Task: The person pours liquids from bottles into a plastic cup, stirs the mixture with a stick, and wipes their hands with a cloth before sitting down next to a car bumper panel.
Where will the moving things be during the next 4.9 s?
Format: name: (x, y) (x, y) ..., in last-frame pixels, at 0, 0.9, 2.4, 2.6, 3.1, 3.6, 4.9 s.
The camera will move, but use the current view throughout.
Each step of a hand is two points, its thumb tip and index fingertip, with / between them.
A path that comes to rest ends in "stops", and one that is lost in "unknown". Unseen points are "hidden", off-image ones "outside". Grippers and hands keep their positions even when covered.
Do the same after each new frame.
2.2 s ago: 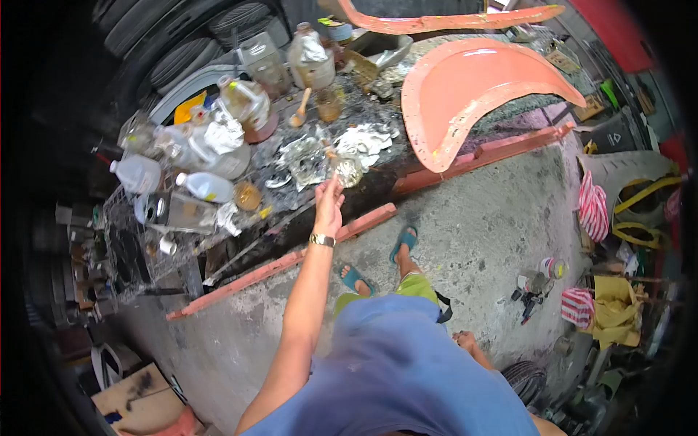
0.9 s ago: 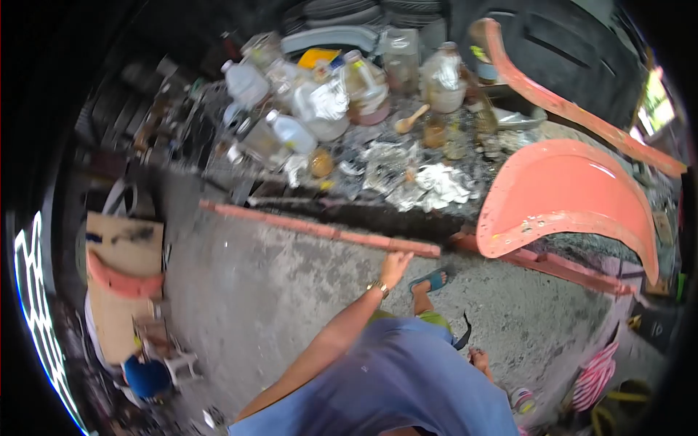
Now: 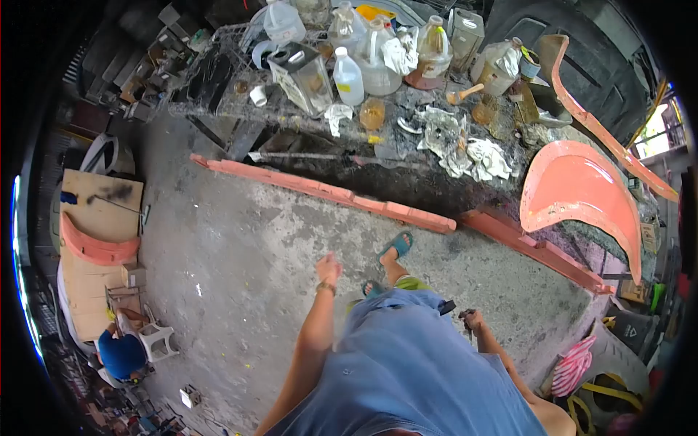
amber-stained plastic cup: (372, 113) (372, 113) (372, 113) (374, 111) (368, 111) (283, 177) (224, 192)
large stained plastic jug: (347, 29) (347, 29) (347, 29) (347, 29) (347, 29) (347, 29) (348, 9)
thin dark stirring stick: (470, 331) hidden (446, 294) hidden hidden hidden hidden
left hand: (330, 249)/(337, 255) (477, 259)/(451, 269) (367, 113)/(358, 122) (373, 109)/(354, 115) (365, 110)/(349, 117) (274, 186)/(269, 184) (215, 198)/(215, 202)
right hand: (462, 310)/(460, 312) (472, 260)/(468, 265) (451, 268)/(446, 270) (443, 279)/(438, 281) (462, 260)/(458, 263) (380, 45)/(378, 46) outside

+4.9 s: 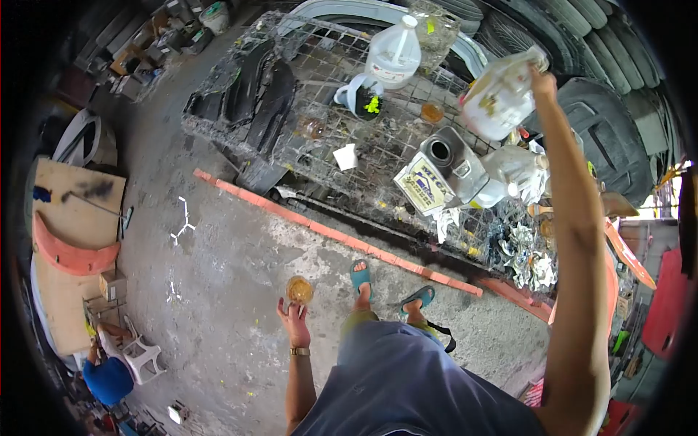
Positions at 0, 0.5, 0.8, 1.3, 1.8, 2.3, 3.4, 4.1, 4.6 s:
amber-stained plastic cup: (299, 290) (359, 264) (420, 270) (464, 273) (468, 276) (467, 276) (476, 267) (379, 272) (378, 243)
large stained plastic jug: (501, 96) (612, 137) (549, 286) (519, 338) (522, 340) (526, 340) (509, 312) (537, 103) (482, 132)
left hand: (293, 302)/(282, 297) (354, 283)/(328, 257) (416, 292)/(391, 258) (463, 297)/(442, 262) (467, 301)/(449, 267) (467, 299)/(450, 268) (468, 291)/(448, 256) (370, 295)/(344, 270) (368, 273)/(332, 242)

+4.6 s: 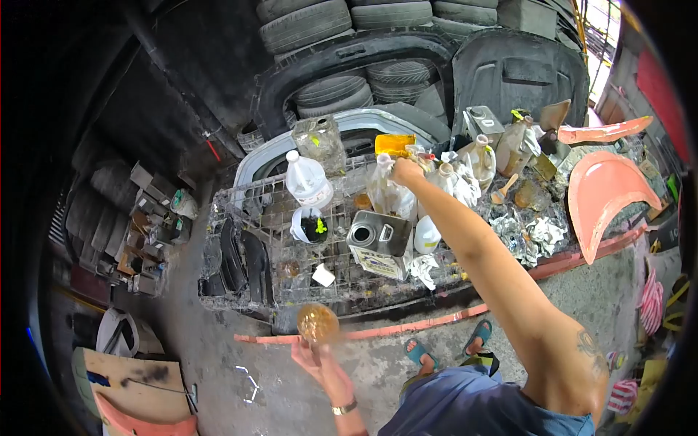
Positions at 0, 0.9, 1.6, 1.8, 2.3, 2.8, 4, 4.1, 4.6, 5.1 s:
amber-stained plastic cup: (317, 324) (372, 141) (392, 136) (393, 134) (392, 134) (382, 143) (363, 302) (361, 308) (397, 305) (429, 306)
small white bottle with yellow label: (426, 234) (426, 234) (426, 234) (426, 234) (426, 234) (426, 234) (422, 232) (424, 233) (473, 287) (501, 325)
left hand: (324, 344)/(298, 336) (382, 157)/(357, 135) (396, 155)/(384, 127) (396, 154)/(385, 126) (396, 154)/(385, 126) (391, 157)/(370, 136) (374, 322)/(341, 318) (373, 327)/(340, 322) (408, 323)/(376, 313) (437, 322)/(410, 310)
right hand: (393, 170)/(399, 167) (518, 367)/(518, 368) (531, 349)/(528, 351) (531, 347)/(528, 348) (531, 348)/(528, 349) (530, 349)/(528, 351) (423, 239)/(426, 236) (428, 234)/(432, 235) (456, 273)/(467, 269) (470, 318)/(482, 311)

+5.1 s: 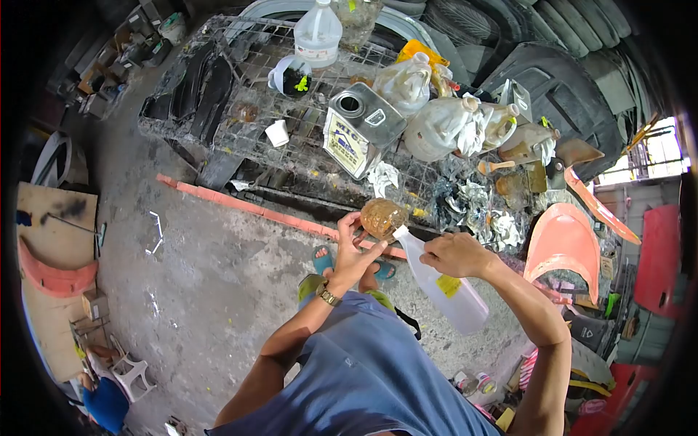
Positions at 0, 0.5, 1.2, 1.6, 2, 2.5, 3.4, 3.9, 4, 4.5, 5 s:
amber-stained plastic cup: (383, 218) (384, 224) (347, 214) (341, 220) (364, 206) (386, 212) (453, 241) (477, 265) (481, 268) (487, 267) (493, 265)
small white bottle with yellow label: (443, 283) (440, 280) (419, 149) (414, 147) stops
thin dark stirring stick: hidden hidden hidden hidden (467, 245) (463, 256) (515, 278) (538, 288) (524, 287) (505, 290) (510, 286)
left hand: (383, 242)/(360, 212) (384, 243)/(362, 217) (344, 230)/(322, 209) (334, 238)/(316, 218) (355, 222)/(339, 200) (375, 227)/(363, 203) (450, 262)/(432, 235) (475, 287)/(458, 263) (479, 288)/(463, 266) (486, 286)/(472, 265) (492, 285)/(479, 262)
right hand: (424, 256)/(436, 256) (427, 258)/(438, 256) (433, 152)/(439, 158) (439, 157)/(437, 149) (509, 223)/(501, 218) (511, 232)/(500, 219) (505, 259)/(501, 256) (553, 287)/(546, 285) (532, 292)/(529, 285) (508, 301)/(509, 293) (513, 292)/(515, 285)

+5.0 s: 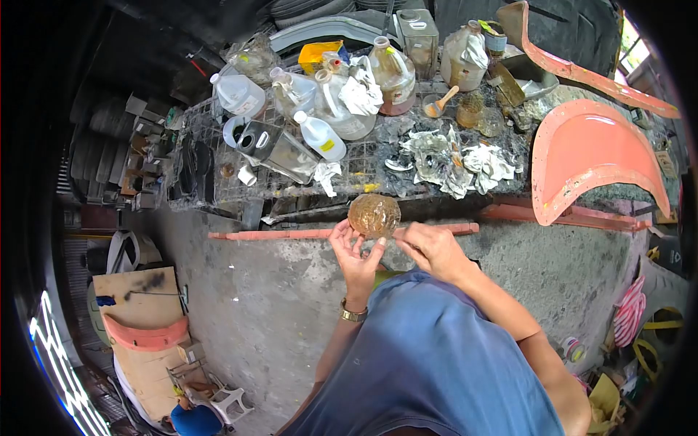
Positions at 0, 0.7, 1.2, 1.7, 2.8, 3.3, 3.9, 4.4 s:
thin dark stirring stick: (392, 234) (399, 223) (399, 220) (397, 233) (404, 225) (400, 229) (404, 230) (397, 241)
right hand: (403, 241)/(403, 232) (411, 234)/(408, 227) (413, 219)/(411, 216) (409, 242)/(408, 237) (415, 236)/(412, 230) (416, 229)/(413, 227) (413, 239)/(412, 233) (414, 243)/(409, 238)

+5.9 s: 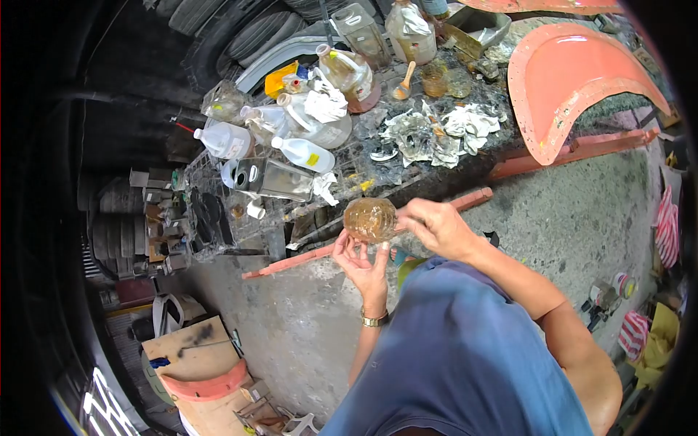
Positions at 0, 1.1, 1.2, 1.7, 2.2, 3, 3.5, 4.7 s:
amber-stained plastic cup: (370, 220) (374, 225) (373, 224) (373, 227) (372, 229) (310, 353) outside outside
thin dark stirring stick: (392, 223) (394, 233) (391, 241) (391, 240) (391, 241) (309, 359) outside outside
left hand: (386, 242)/(345, 230) (390, 247)/(350, 234) (389, 247)/(350, 234) (389, 249)/(349, 237) (388, 252)/(349, 239) (331, 362)/(305, 365) outside outside
right hand: (405, 221)/(405, 216) (403, 239)/(406, 233) (403, 246)/(402, 240) (405, 243)/(406, 236) (405, 245)/(403, 240) (316, 353)/(313, 352) outside outside

